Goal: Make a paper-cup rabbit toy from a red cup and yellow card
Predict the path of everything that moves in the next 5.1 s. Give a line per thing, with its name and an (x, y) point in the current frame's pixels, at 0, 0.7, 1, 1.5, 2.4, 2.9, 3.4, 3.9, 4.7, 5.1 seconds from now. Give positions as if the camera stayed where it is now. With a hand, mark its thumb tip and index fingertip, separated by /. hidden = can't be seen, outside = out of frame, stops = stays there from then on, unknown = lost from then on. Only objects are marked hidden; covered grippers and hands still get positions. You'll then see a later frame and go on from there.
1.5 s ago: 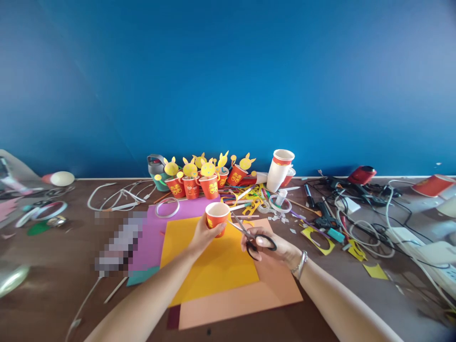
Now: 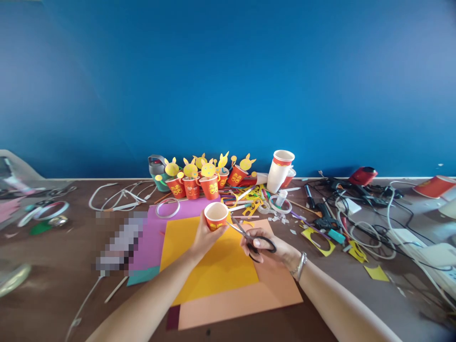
red paper cup: (216, 217) (217, 222) (217, 222) (217, 223) (220, 221) (223, 215) (225, 219) (224, 221) (221, 218) (221, 218)
left hand: (227, 224)/(217, 210) (221, 222)/(218, 211) (224, 225)/(219, 212) (224, 224)/(221, 215) (227, 227)/(224, 215) (221, 222)/(220, 224) (218, 223)/(220, 224) (220, 222)/(219, 221) (220, 222)/(218, 225) (222, 223)/(221, 227)

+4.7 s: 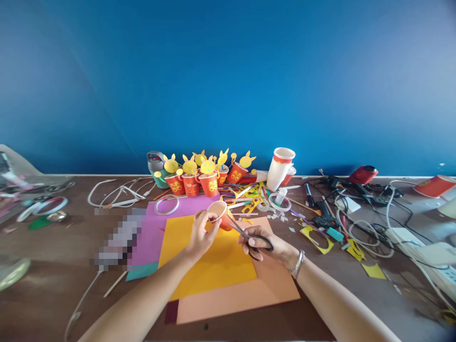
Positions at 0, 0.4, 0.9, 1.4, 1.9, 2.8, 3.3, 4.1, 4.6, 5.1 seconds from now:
black-handled scissors: (248, 237) (249, 238) (246, 238) (247, 239) (247, 242) (246, 240) (269, 213) hidden hidden (265, 223)
left hand: (219, 219)/(217, 223) (221, 220)/(220, 224) (220, 219)/(218, 222) (220, 219)/(218, 223) (221, 220)/(221, 225) (224, 222)/(224, 225) (217, 216)/(218, 217) (217, 216)/(205, 201) (217, 216)/(204, 197) (223, 224)/(221, 207)
right hand: (249, 242)/(240, 244) (250, 237)/(240, 244) (242, 239)/(235, 245) (242, 242)/(237, 247) (241, 246)/(239, 250) (243, 245)/(242, 246) (265, 223)/(269, 215) (244, 213)/(241, 214) (247, 212)/(243, 213) (299, 203)/(293, 199)

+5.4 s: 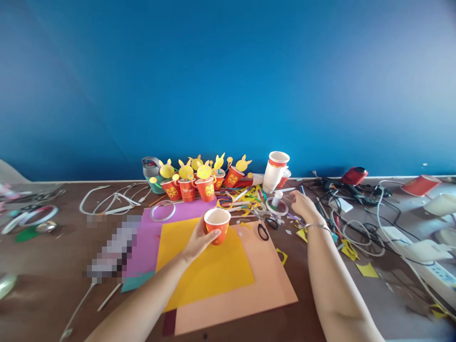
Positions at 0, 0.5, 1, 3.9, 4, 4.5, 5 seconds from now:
red paper cup: (217, 225) (219, 225) (220, 226) (192, 213) (195, 213) (200, 215) (213, 225)
wooden chopstick: (296, 198) (276, 179) (235, 201) (243, 217) (253, 217) (283, 154) (217, 202)
left hand: (219, 229)/(218, 211) (220, 230)/(215, 213) (220, 230)/(218, 214) (195, 209)/(190, 204) (199, 211)/(193, 205) (200, 213)/(199, 203) (213, 223)/(216, 216)
right hand: (297, 204)/(289, 197) (260, 194)/(255, 195) (231, 217)/(224, 220) (252, 218)/(258, 230) (260, 218)/(268, 231) (279, 192)/(274, 195) (235, 218)/(234, 222)

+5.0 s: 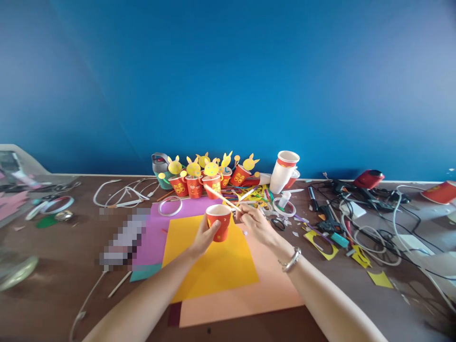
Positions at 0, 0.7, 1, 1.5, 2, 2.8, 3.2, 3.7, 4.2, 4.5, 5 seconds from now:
wooden chopstick: (224, 199) (226, 212) (230, 214) (234, 213) (232, 221) (235, 207) (236, 204) stops
left hand: (220, 220)/(222, 213) (221, 223)/(224, 214) (221, 221)/(218, 209) (225, 223)/(219, 211) (230, 227)/(216, 209) (223, 222)/(225, 210) stops
right hand: (241, 217)/(241, 221) (226, 221)/(235, 226) (230, 219)/(230, 224) (231, 218)/(227, 219) (234, 222)/(232, 222) (228, 222)/(227, 220) (228, 224)/(235, 228) (230, 225)/(233, 229) (234, 225)/(235, 228) (236, 226)/(239, 228) (232, 224)/(234, 228)

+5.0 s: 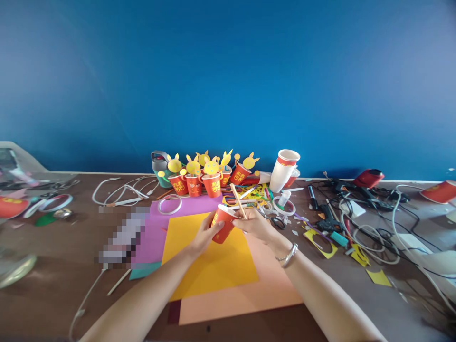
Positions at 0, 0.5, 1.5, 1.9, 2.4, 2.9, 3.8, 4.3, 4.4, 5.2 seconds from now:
wooden chopstick: (239, 201) (240, 197) (235, 199) (227, 215) (219, 230) (220, 228) (223, 212) (256, 176) (259, 197) (256, 202)
left hand: (224, 221)/(226, 212) (227, 222)/(224, 210) (223, 220)/(225, 212) (226, 223)/(229, 219) (231, 228)/(231, 218) (230, 227)/(231, 218) (231, 227)/(230, 216) (226, 223)/(228, 214) (225, 223)/(228, 214) (228, 232)/(230, 214)
right hand: (232, 223)/(234, 226) (236, 224)/(234, 223) (228, 223)/(230, 225) (235, 226)/(243, 230) (239, 232)/(245, 234) (235, 232)/(243, 235) (237, 228)/(244, 229) (248, 198)/(245, 209) (255, 192)/(248, 206) (238, 211)/(244, 214)

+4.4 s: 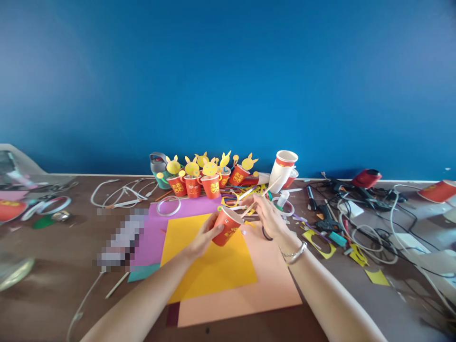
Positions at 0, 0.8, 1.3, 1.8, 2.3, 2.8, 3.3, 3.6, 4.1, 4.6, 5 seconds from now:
red paper cup: (227, 226) (231, 227) (233, 227) (221, 213) (206, 209) (210, 211) (214, 212) (215, 215) (213, 214) (205, 210) (209, 214)
black-handled scissors: (266, 232) (266, 232) (266, 232) (266, 232) (266, 232) (267, 229) (268, 224) (271, 222) stops
wooden chopstick: (257, 199) (255, 203) (240, 223) (223, 212) (251, 259) (237, 213) (237, 213) (237, 213) (232, 206) (247, 215) (282, 198)
left hand: (224, 224)/(227, 215) (227, 234)/(229, 215) (231, 239)/(230, 215) (223, 224)/(219, 209) (206, 208)/(206, 203) (219, 218)/(210, 206) (222, 221)/(214, 207) (222, 221)/(213, 207) (222, 220)/(212, 208) (216, 214)/(206, 206) (220, 217)/(212, 208)
right hand: (253, 193)/(246, 207) (237, 213)/(243, 216) (237, 206)/(239, 217) (224, 232)/(217, 227) (247, 266)/(234, 262) (269, 224)/(262, 216) (269, 229)/(263, 220) (274, 224)/(267, 219) (238, 215)/(236, 208) (264, 228)/(251, 220) (248, 208)/(246, 209)

